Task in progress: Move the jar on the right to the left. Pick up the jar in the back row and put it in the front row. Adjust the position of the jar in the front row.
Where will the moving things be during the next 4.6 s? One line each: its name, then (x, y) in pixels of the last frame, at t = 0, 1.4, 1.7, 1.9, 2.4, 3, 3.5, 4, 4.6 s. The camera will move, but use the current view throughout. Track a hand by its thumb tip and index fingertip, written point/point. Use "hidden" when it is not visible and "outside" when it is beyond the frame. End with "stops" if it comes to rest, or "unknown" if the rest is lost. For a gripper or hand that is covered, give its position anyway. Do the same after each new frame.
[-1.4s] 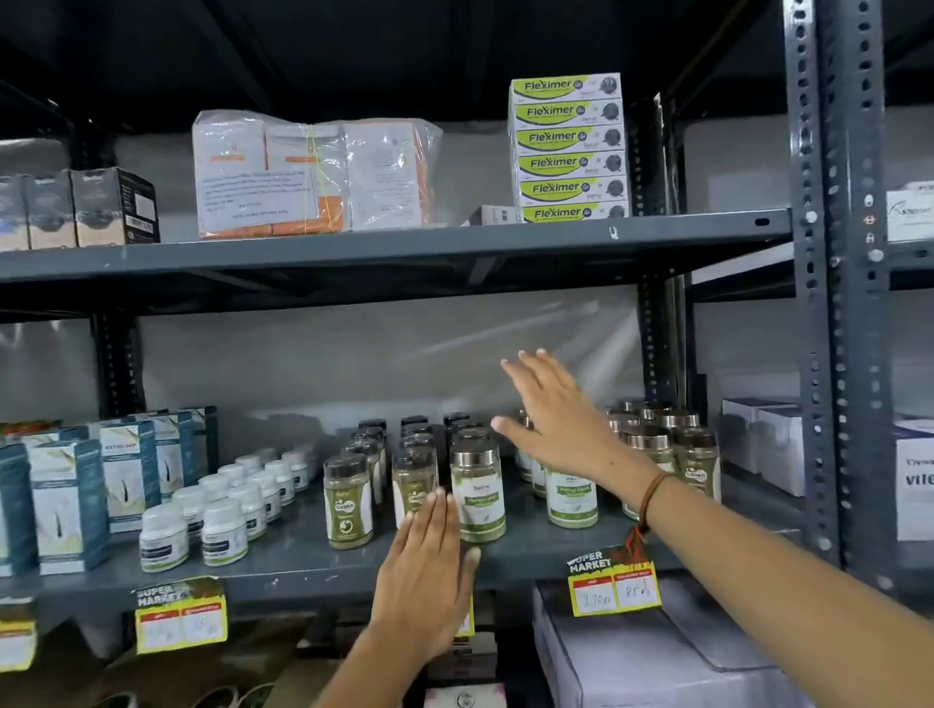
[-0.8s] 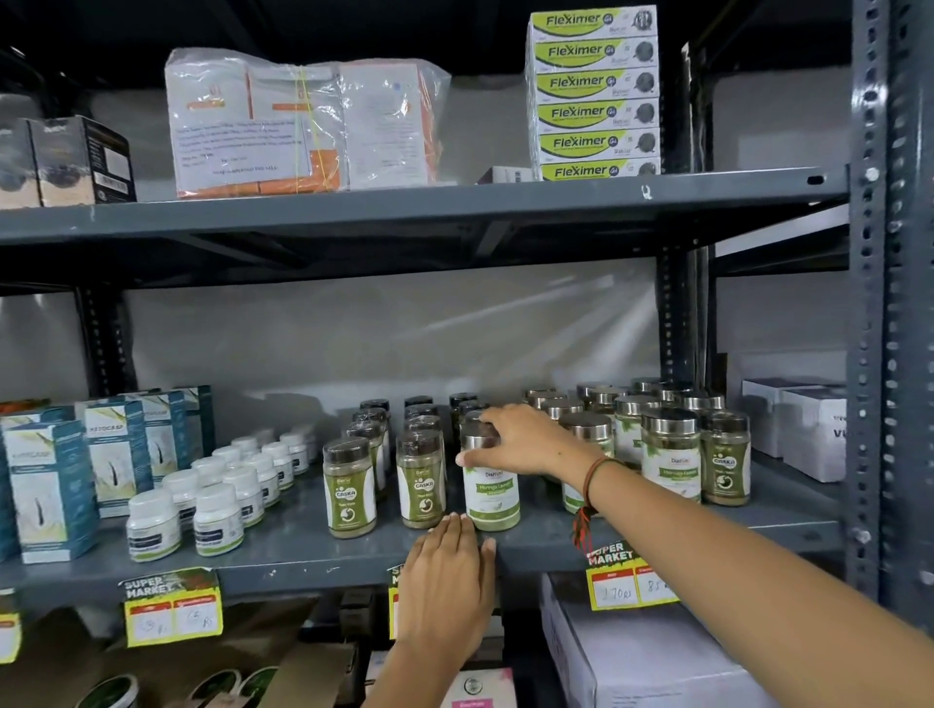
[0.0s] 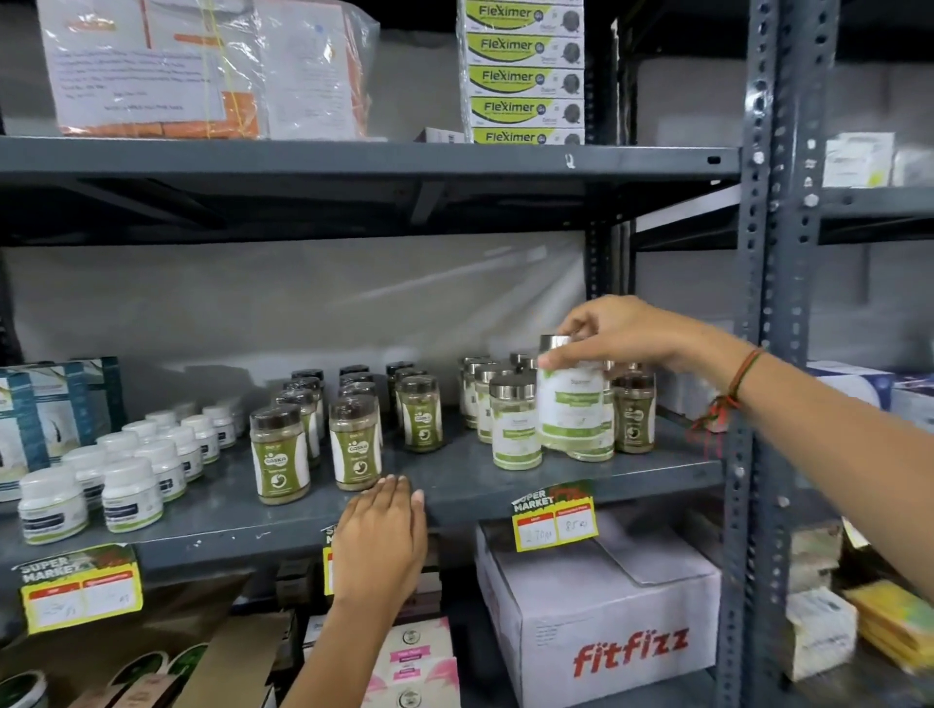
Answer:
silver-lidded jar with white and green label: (571, 391) (684, 413) stops
dark-lidded jar with olive green label: (633, 412) (633, 412) (633, 412) (634, 409) (586, 308) (440, 416) (425, 431) stops
right hand: (538, 363)/(558, 352) (630, 376)/(639, 329) (623, 402)/(620, 366) (623, 400)/(625, 371) (576, 321)/(575, 276) (431, 411)/(431, 378) (416, 420)/(416, 393) (438, 385)/(439, 347) (638, 372)/(670, 358)

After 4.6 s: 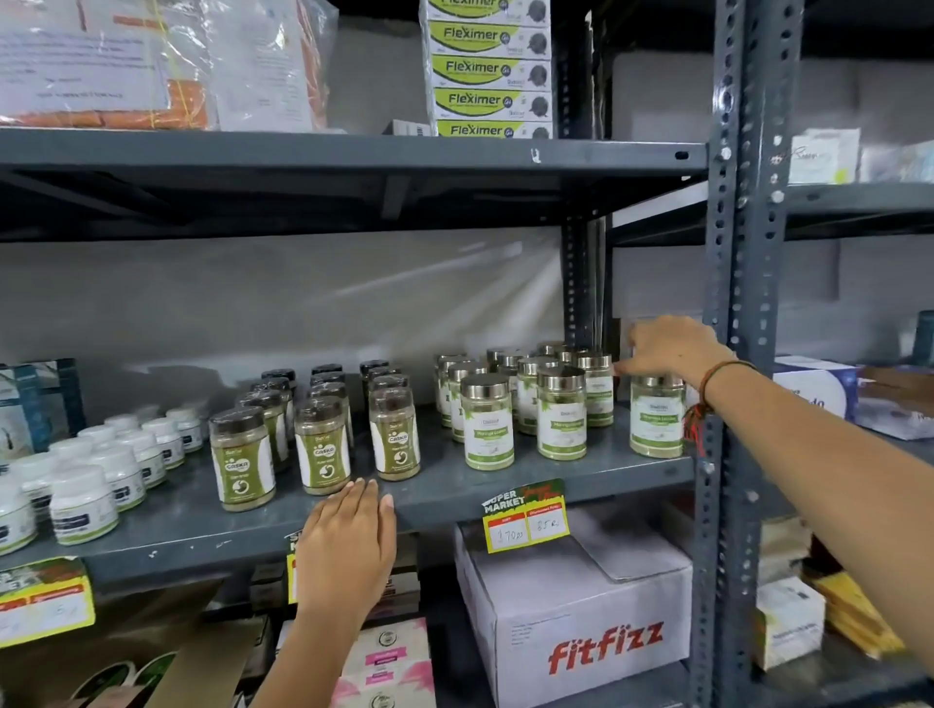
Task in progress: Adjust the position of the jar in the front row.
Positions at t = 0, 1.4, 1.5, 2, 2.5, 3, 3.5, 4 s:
silver-lidded jar with white and green label: (657, 413) (630, 406) stops
right hand: (610, 369)/(642, 355) (567, 351)/(581, 332) (550, 369)/(563, 349) (546, 394)/(556, 374) (466, 361)/(479, 324) (376, 428)/(375, 385) (370, 434)/(379, 386) (383, 395)/(398, 351)

